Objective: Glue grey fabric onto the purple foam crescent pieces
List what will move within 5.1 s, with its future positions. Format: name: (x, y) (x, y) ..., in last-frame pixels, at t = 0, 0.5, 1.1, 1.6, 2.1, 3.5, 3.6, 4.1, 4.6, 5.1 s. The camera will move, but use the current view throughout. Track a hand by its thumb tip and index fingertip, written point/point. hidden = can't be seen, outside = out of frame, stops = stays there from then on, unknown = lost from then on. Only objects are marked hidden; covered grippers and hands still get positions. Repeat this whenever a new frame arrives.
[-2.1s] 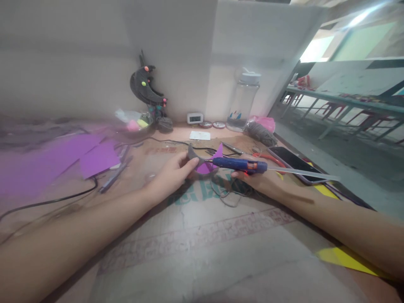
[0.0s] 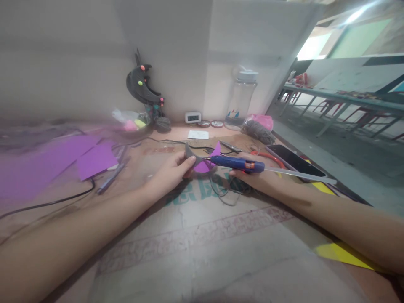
blue hot glue gun: (237, 163) (247, 146) (221, 115) (208, 124) stops
purple foam crescent partly covered in grey: (203, 166) (205, 167) (206, 170) (206, 169) (204, 160) (209, 179) (210, 180) (214, 180) stops
grey yarn strand: (227, 191) (227, 191) (227, 191) (227, 191) (224, 186) (240, 175) (242, 176) (234, 188) stops
left hand: (197, 158)/(192, 168) (199, 159)/(194, 170) (200, 162)/(196, 170) (199, 161)/(196, 170) (195, 158)/(195, 163) (198, 167)/(205, 169) (199, 169)/(206, 169) (202, 169)/(209, 168) (202, 172)/(211, 171) (203, 173)/(210, 174)
right hand: (231, 170)/(238, 170) (239, 150)/(238, 156) (218, 123)/(220, 122) (213, 130)/(216, 130) (218, 158)/(224, 157) (223, 153)/(223, 156) (222, 155)/(221, 158) (216, 169)/(206, 158) (212, 169)/(216, 172) (212, 167)/(216, 172)

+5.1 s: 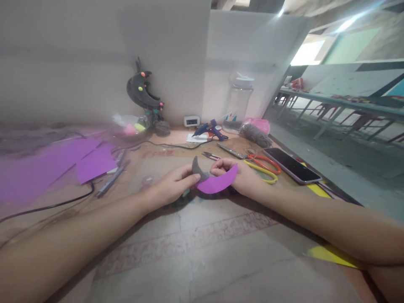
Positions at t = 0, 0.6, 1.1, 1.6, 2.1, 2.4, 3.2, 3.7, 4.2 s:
purple foam crescent partly covered in grey: (213, 183) (212, 182) (212, 181) (208, 170) (203, 177) (202, 176) (206, 178) stops
grey yarn strand: (230, 190) hidden hidden hidden (219, 194) (216, 191) (219, 190) stops
left hand: (201, 176)/(208, 177) (201, 174)/(206, 176) (201, 173)/(204, 176) (199, 165)/(203, 163) (197, 163)/(201, 162) (197, 160)/(195, 168) (200, 165)/(197, 168) stops
right hand: (210, 170)/(213, 175) (213, 171)/(216, 174) (216, 170)/(212, 169) (214, 174)/(216, 173) (213, 183)/(207, 182) (213, 182)/(209, 180) (208, 174)/(211, 180) (210, 173)/(216, 184) (207, 178)/(214, 184)

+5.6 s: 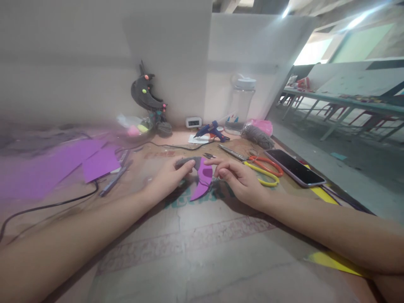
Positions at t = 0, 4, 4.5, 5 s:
grey yarn strand: (221, 188) (231, 184) stops
left hand: (195, 162)/(191, 170) (199, 167)/(196, 177) stops

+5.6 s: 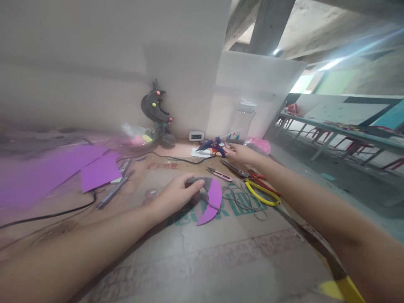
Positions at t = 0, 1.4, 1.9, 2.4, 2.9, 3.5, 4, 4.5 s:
blue hot glue gun: (213, 145) (246, 183) (240, 190) (238, 191) (237, 192) (237, 191) (238, 190) (239, 186)
right hand: (225, 155)/(226, 148) (236, 190)/(232, 191) (232, 196)/(236, 196) (231, 197)/(238, 198) (231, 199)/(232, 197) (230, 198)/(232, 195) (231, 195)/(234, 194) (231, 192)/(231, 189)

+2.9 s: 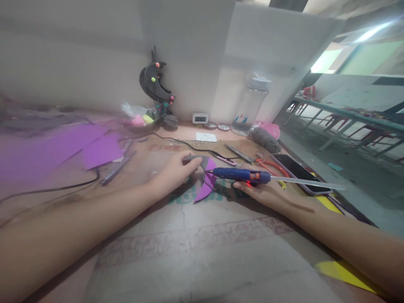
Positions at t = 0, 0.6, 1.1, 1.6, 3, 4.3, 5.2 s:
blue hot glue gun: (241, 175) (241, 174) (242, 173) (243, 170) (245, 165) (245, 169) (249, 150)
right hand: (234, 182)/(235, 180) (232, 181)/(235, 178) (234, 178)/(237, 177) (234, 175)/(234, 172) (237, 171)/(238, 170) (236, 175)/(238, 173) (244, 157)/(240, 158)

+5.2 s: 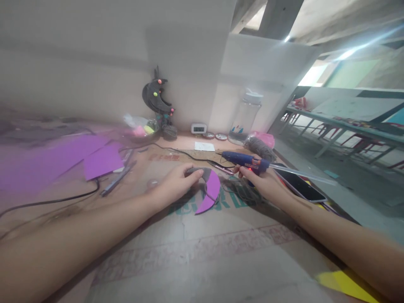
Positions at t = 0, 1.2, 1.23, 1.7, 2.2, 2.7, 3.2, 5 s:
blue hot glue gun: (245, 160) (215, 138) (215, 138) (211, 138) (200, 133) (206, 129) (210, 137) (219, 134)
right hand: (240, 167)/(237, 167) (220, 147)/(221, 142) (220, 147)/(221, 142) (218, 147)/(219, 144) (206, 142)/(207, 139) (212, 142)/(212, 138) (215, 148)/(217, 141) (217, 144)/(217, 144)

